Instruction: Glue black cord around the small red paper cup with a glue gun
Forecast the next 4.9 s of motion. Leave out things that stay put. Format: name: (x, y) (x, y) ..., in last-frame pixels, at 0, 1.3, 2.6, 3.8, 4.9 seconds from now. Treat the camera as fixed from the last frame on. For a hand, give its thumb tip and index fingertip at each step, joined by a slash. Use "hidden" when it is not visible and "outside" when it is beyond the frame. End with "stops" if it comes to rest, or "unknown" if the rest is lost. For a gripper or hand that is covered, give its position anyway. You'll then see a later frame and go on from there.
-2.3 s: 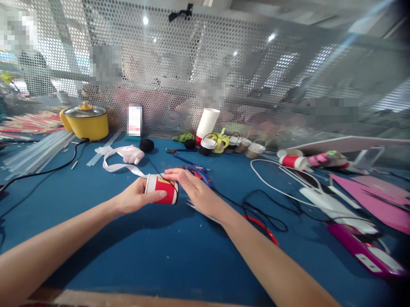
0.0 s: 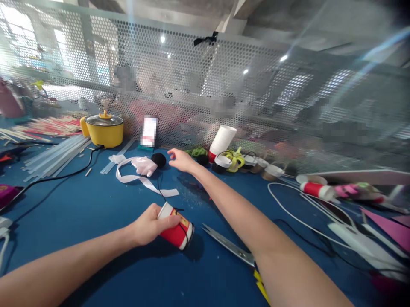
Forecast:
small red paper cup: (176, 228) (175, 229) (173, 222) (167, 209) (165, 206)
blue glue gun: (219, 198) (219, 198) (219, 198) (222, 207) (216, 224)
black cord: (161, 193) (166, 197) (173, 193) (173, 187) (170, 186)
left hand: (184, 215)/(179, 232) (184, 219)/(177, 230) (181, 218)/(173, 227) (171, 198)/(171, 212) (168, 196)/(167, 209)
right hand: (170, 163)/(165, 154) (166, 188)/(159, 183) (184, 188)/(157, 198) (213, 219)/(210, 218) (208, 232)/(204, 229)

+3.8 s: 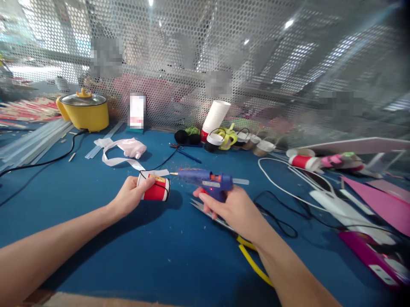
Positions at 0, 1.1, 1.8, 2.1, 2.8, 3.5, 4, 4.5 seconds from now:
blue glue gun: (208, 181) (201, 197) (203, 195) (203, 197) (204, 197) (206, 193) stops
left hand: (158, 176)/(160, 191) (155, 175)/(156, 188) (156, 178)/(157, 191) (156, 178)/(159, 188) (155, 177)/(160, 189) (156, 185)/(150, 203) (157, 184)/(155, 200) (156, 182)/(159, 195)
right hand: (200, 193)/(198, 193) (195, 205)/(192, 204) (199, 201)/(195, 202) (198, 203)/(196, 204) (200, 203)/(196, 206) (202, 199)/(198, 200) stops

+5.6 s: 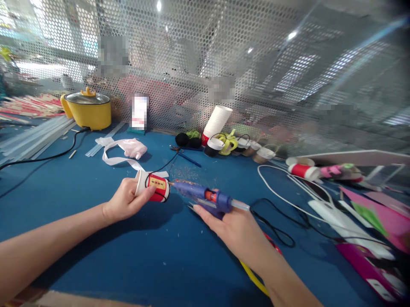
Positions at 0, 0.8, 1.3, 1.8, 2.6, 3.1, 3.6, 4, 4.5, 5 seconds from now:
small red paper cup: (154, 188) (152, 184) (152, 183) (154, 186) (153, 186) (154, 190) (156, 192) (156, 194) (157, 196) (158, 198)
blue glue gun: (205, 196) (205, 202) (205, 200) (211, 189) (207, 171) (210, 177) stops
black cord: (162, 168) (163, 168) (162, 167) (162, 168) (164, 167) (161, 171) (167, 176) (168, 178) (167, 174) (167, 174)
left hand: (154, 187)/(147, 204) (153, 176)/(152, 192) (153, 176)/(156, 190) (155, 181)/(155, 194) (154, 179)/(153, 195) (157, 178)/(154, 196) (160, 183)/(153, 197) (159, 182)/(154, 199) (162, 186)/(154, 205) (161, 189)/(153, 207)
right hand: (202, 201)/(195, 203) (200, 207)/(196, 209) (199, 204)/(194, 208) (198, 200)/(200, 207) (196, 171)/(200, 172) (163, 184)/(167, 188) (169, 180)/(171, 179) (173, 181)/(174, 179) (172, 182)/(174, 181) (170, 183)/(172, 182)

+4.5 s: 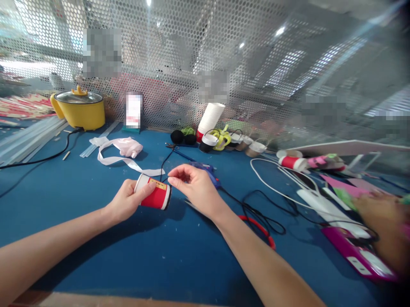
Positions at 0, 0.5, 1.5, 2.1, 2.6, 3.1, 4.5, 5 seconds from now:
small red paper cup: (154, 193) (155, 194) (149, 183) (149, 184) (152, 186) (152, 184) (155, 185) (150, 179)
blue glue gun: (210, 175) (210, 175) (210, 175) (210, 175) (210, 175) (210, 175) (205, 170) (206, 156)
left hand: (158, 183)/(151, 201) (158, 185)/(151, 204) (151, 170)/(149, 179) (148, 170)/(152, 183) (154, 177)/(161, 188) (149, 164)/(157, 176) (164, 178)/(162, 182) (157, 172)/(154, 176)
right hand: (169, 178)/(170, 177) (167, 179)/(168, 178) (170, 174)/(170, 182) (162, 185)/(164, 189) (168, 179)/(169, 184) (170, 180)/(171, 185) (208, 164)/(206, 164) (206, 168)/(206, 164)

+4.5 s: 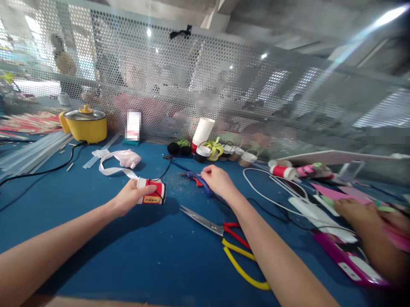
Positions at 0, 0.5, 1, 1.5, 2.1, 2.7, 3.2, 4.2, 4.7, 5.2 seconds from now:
blue glue gun: (199, 179) (199, 166) (193, 192) (186, 200) (186, 201) (190, 199) (193, 195) (193, 196) (191, 201) (190, 203)
black cord: (164, 173) (162, 173) (162, 178) (162, 181) (162, 180) (163, 178) (163, 174) stops
left hand: (160, 186)/(159, 189) (154, 180)/(152, 184) (157, 187)/(154, 191) (155, 189)/(152, 191) (156, 188)/(153, 192) (155, 186)/(153, 192) (157, 190)/(150, 197) (156, 191)/(151, 198) (155, 185)/(151, 192) (155, 183)/(152, 189)
right hand: (202, 173)/(200, 174) (199, 177)/(200, 173) (185, 201)/(187, 207) (184, 208)/(186, 214) (185, 208)/(187, 214) (189, 207)/(188, 209) (191, 202)/(192, 207) (194, 203)/(188, 204) (190, 208)/(189, 209) (189, 209)/(187, 210)

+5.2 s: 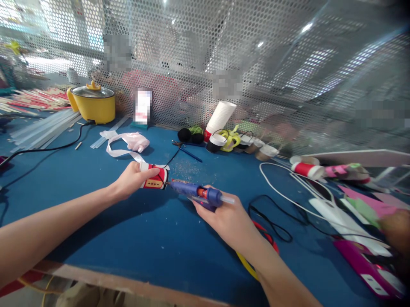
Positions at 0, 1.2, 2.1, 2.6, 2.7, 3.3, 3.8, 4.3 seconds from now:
small red paper cup: (155, 177) (157, 178) (155, 176) (156, 174) (157, 174) (159, 179) (158, 181) (158, 185)
blue glue gun: (200, 194) (207, 185) (202, 195) (220, 163) (216, 161) (209, 169) hidden hidden
black cord: (168, 163) (170, 161) (169, 161) (169, 160) (169, 158) (169, 162) (175, 169) (178, 173)
left hand: (163, 170)/(159, 176) (164, 180)/(150, 189) (162, 170)/(158, 176) (163, 172)/(160, 179) (163, 174)/(158, 181) (165, 181)/(157, 188) (167, 177)/(163, 181) (168, 179)/(164, 183)
right hand: (198, 200)/(195, 201) (203, 192)/(201, 197) (198, 200)/(199, 204) (213, 168)/(213, 175) (212, 163)/(212, 175) (171, 159)/(172, 180) (173, 158)/(175, 162) (178, 155)/(180, 163)

